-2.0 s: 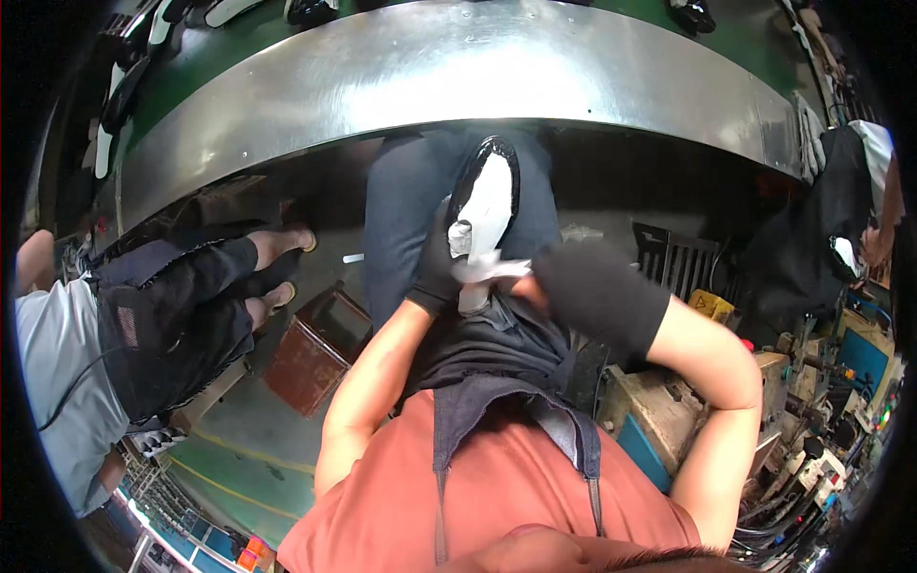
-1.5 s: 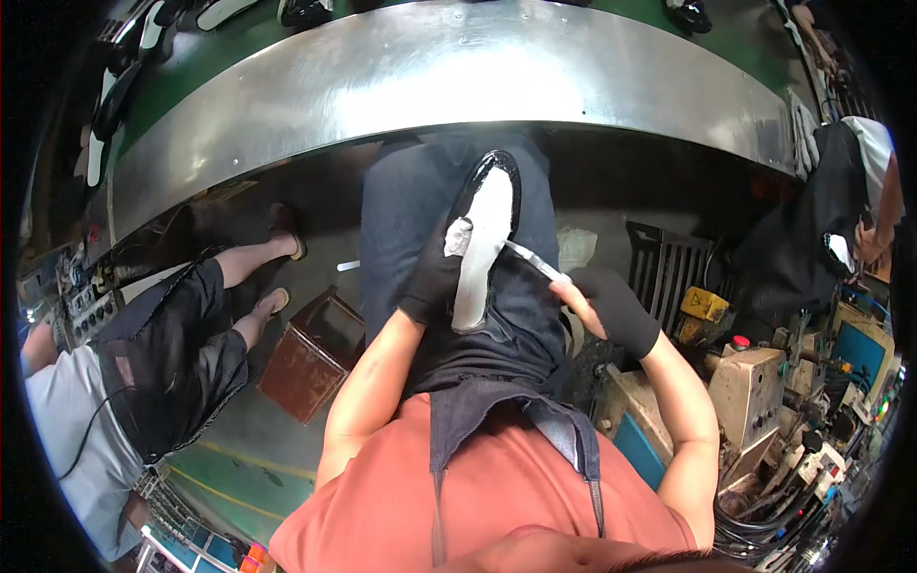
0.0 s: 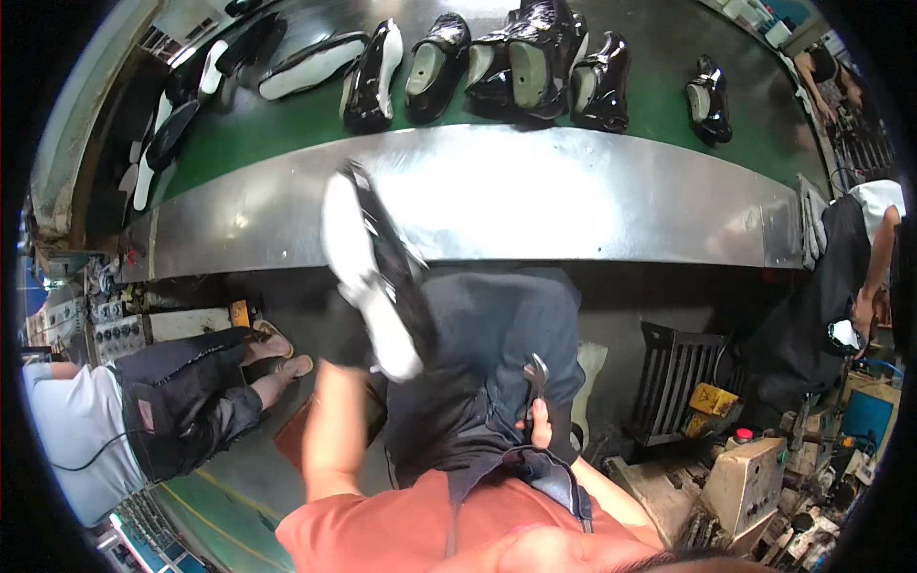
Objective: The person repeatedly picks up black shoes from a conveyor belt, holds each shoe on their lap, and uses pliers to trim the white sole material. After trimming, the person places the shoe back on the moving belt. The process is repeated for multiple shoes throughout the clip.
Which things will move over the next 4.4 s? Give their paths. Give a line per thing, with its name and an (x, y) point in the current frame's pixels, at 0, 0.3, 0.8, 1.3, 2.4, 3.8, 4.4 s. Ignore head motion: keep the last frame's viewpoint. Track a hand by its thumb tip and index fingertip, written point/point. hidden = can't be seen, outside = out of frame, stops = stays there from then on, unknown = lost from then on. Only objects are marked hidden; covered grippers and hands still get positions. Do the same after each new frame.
metal lasting pliers: (536, 387) (526, 379) (533, 378) (535, 373) (499, 386) (509, 352) (503, 340)
black patent shoe with white sole: (372, 272) (262, 93) (313, 58) stops
black patent shoe with white sole: (573, 46) (573, 46) (577, 44) (561, 54) (480, 367) (485, 361) (481, 356)
left hand: (353, 265)/(375, 255) (275, 82)/(263, 66) (614, 98)/(604, 59) (568, 88)/(525, 53) (484, 319)/(489, 311) (470, 294)/(502, 304) (464, 288)/(497, 299)
right hand: (535, 401)/(527, 418) (533, 393)/(523, 411) (538, 396)/(525, 407) (541, 398)/(525, 400) (515, 413)/(494, 424) (524, 368)/(495, 372) (511, 367)/(508, 380)

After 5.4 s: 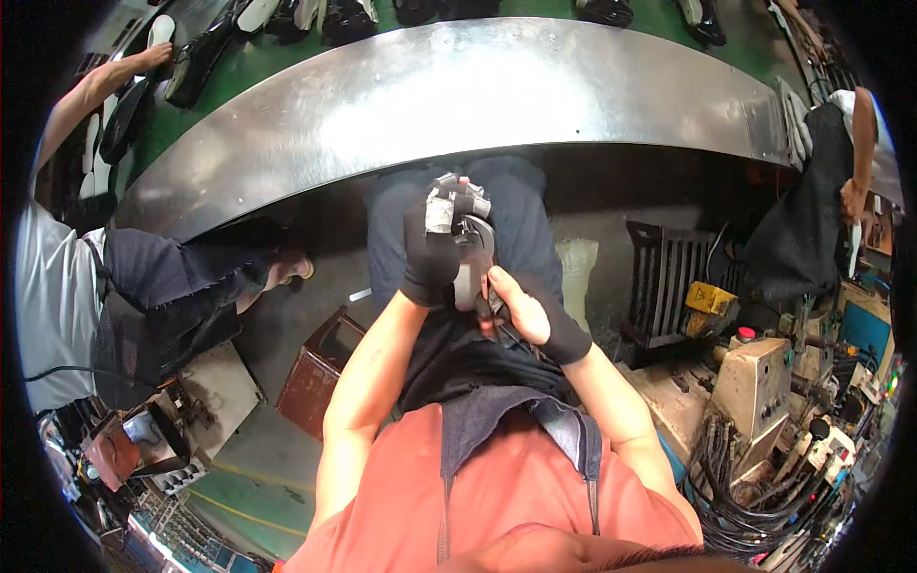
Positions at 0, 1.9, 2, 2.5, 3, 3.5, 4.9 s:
metal lasting pliers: (486, 261) (508, 239) (507, 241) (517, 271) (524, 270) (508, 262) (468, 385)
black patent shoe with white sole: (470, 258) (480, 264) (478, 266) (488, 269) (487, 265) (485, 254) (487, 263)
left hand: (453, 199)/(479, 205) (459, 252)/(444, 233) (465, 247)/(446, 231) (469, 304)/(466, 270) (470, 315)/(461, 263) (467, 245)/(440, 216) (493, 327)/(456, 280)
right hand: (493, 271)/(475, 298) (519, 236)/(501, 264) (520, 237)/(500, 265) (528, 284)/(531, 299) (545, 286)/(561, 288) (531, 267)/(552, 265) (491, 389)/(506, 359)

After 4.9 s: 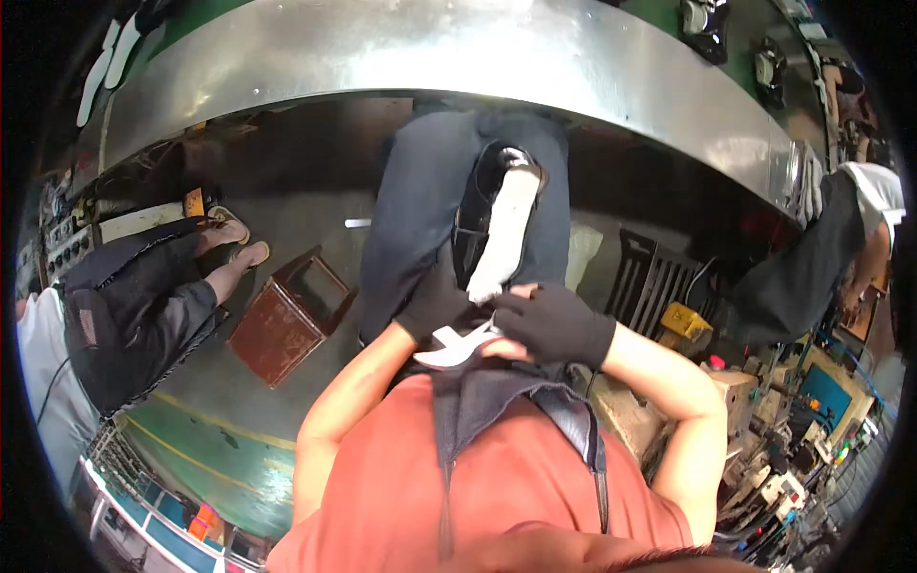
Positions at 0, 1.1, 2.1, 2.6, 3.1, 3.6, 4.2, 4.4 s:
metal lasting pliers: (461, 344) (528, 222) (565, 260) (497, 256) (442, 349) (480, 305) (536, 263) (514, 221)
black patent shoe with white sole: (499, 222) (486, 225) (451, 226) (491, 210) (481, 198) (496, 206) (499, 220) (502, 215)
left hand: (490, 290)/(461, 233) (490, 209)/(459, 165) (472, 184)/(437, 126) (455, 224)/(469, 200) (463, 218)/(467, 195) (502, 232)/(489, 194) (499, 218)/(500, 193) (504, 250)/(499, 184)
right hand: (488, 353)/(506, 324) (551, 238)/(571, 234) (578, 293)/(577, 308) (521, 270)/(542, 257) (477, 352)/(483, 325) (512, 338)/(540, 321) (556, 295)/(561, 296) (541, 257)/(548, 259)

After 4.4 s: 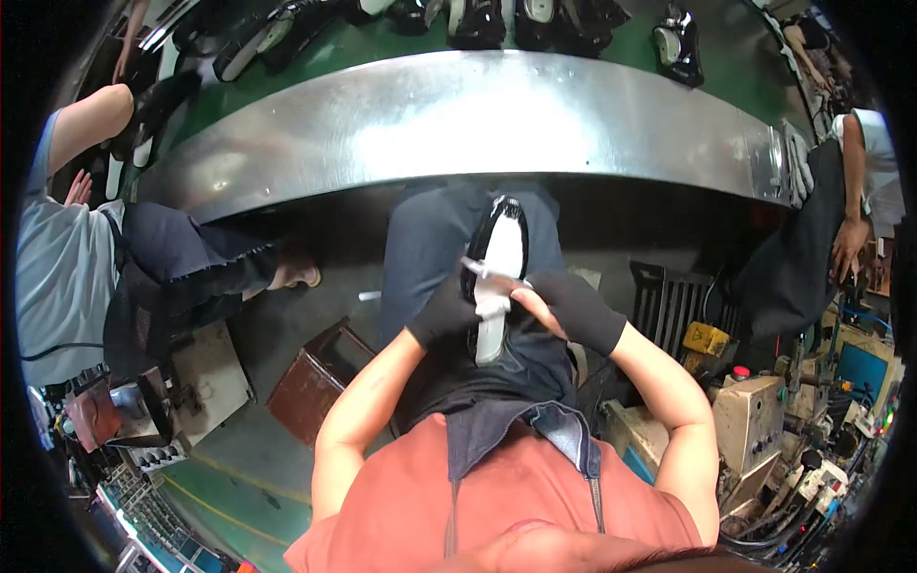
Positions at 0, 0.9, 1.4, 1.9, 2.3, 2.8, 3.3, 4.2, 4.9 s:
metal lasting pliers: (494, 278) (526, 277) (528, 277) (529, 269) (563, 266) (546, 276) (504, 262) (498, 260) (511, 271)
black patent shoe with white sole: (497, 272) outside outside outside outside outside outside outside hidden
black patent shoe with white sole: hidden (613, 29) (609, 16) (645, 36) (333, 184) (462, 267) (477, 267) (472, 261) (477, 255)
black patent shoe with white sole: hidden outside outside outside (608, 47) stops
left hand: (495, 304)/(484, 246) outside (636, 47)/outside (632, 58)/(632, 38) (265, 243)/(277, 214) (463, 246)/(460, 221) (440, 193)/(492, 205) (446, 190)/(480, 202) (452, 197)/(489, 207)
right hand: (520, 306)/(531, 307) (531, 295)/(516, 309) (539, 296)/(522, 311) (538, 287)/(518, 311) (572, 283)/(542, 307) (553, 309)/(523, 332) (517, 278)/(480, 294) (512, 275)/(491, 310) (520, 293)/(495, 299)

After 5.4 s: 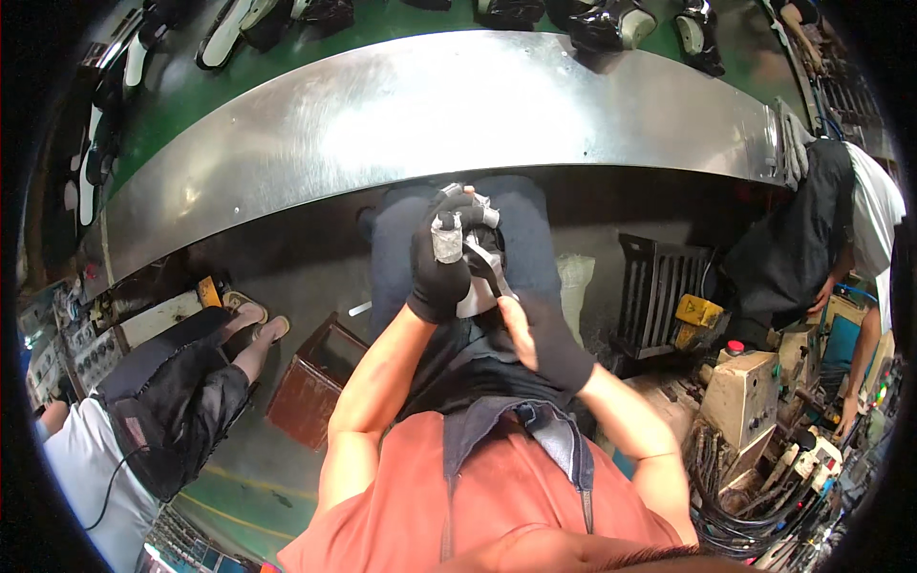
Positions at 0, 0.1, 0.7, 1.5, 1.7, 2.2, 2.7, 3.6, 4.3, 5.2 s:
metal lasting pliers: (491, 269) (488, 274) (495, 284) (537, 402) (537, 391) (521, 260) (525, 297) (521, 279) (537, 331) (551, 313)
black patent shoe with white sole: (479, 269) (477, 268) (481, 274) (469, 344) (475, 338) (486, 290) (502, 285) (494, 272) (495, 281) (489, 255)
left hand: (457, 220)/(491, 220) (458, 225)/(489, 224) (451, 223)/(488, 223) (457, 370)/(452, 302) (442, 330)/(454, 276) (475, 274)/(444, 243) (490, 312)/(470, 275) (485, 268)/(450, 237) (478, 331)/(465, 310) (494, 312)/(452, 268)
right hand: (503, 305)/(504, 316) (493, 304)/(491, 312) (503, 294)/(475, 309) (524, 403)/(520, 392) (519, 387)/(522, 376) (529, 276)/(516, 305) (537, 317)/(552, 316) (551, 287)/(579, 292) (553, 345)/(563, 350) (567, 330)/(579, 340)

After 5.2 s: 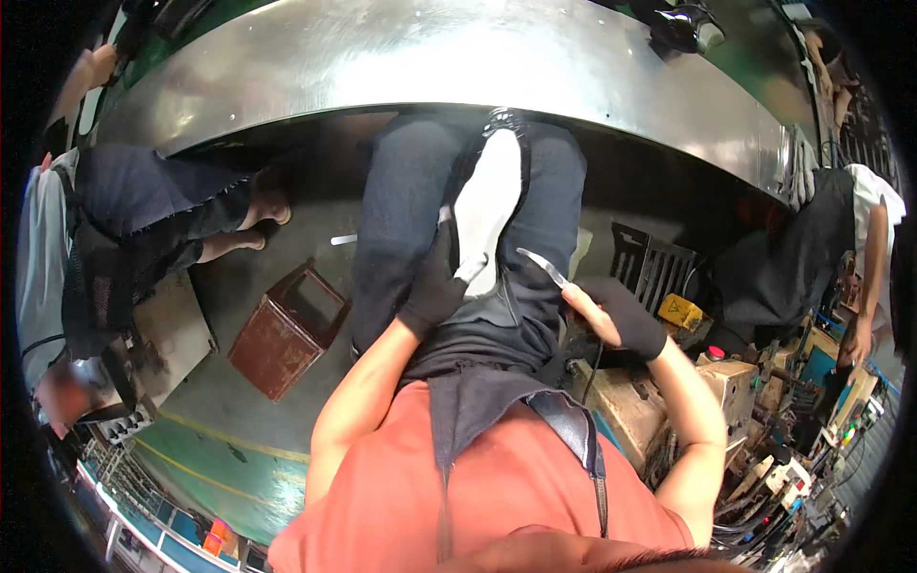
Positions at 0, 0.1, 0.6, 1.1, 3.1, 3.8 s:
metal lasting pliers: (547, 268) (526, 263) (494, 255) (497, 273) (459, 288) (541, 238)
black patent shoe with white sole: (489, 201) (503, 206) (479, 204) (468, 188) (498, 199) outside
left hand: (485, 260)/(448, 209) (495, 277)/(460, 215) (469, 263)/(445, 215) (463, 233)/(436, 195) (496, 266)/(476, 192) outside
right hand: (564, 287)/(573, 303) (548, 284)/(565, 291) (522, 260)/(545, 241) (523, 290)/(543, 276) (502, 293)/(529, 268) (540, 257)/(520, 281)

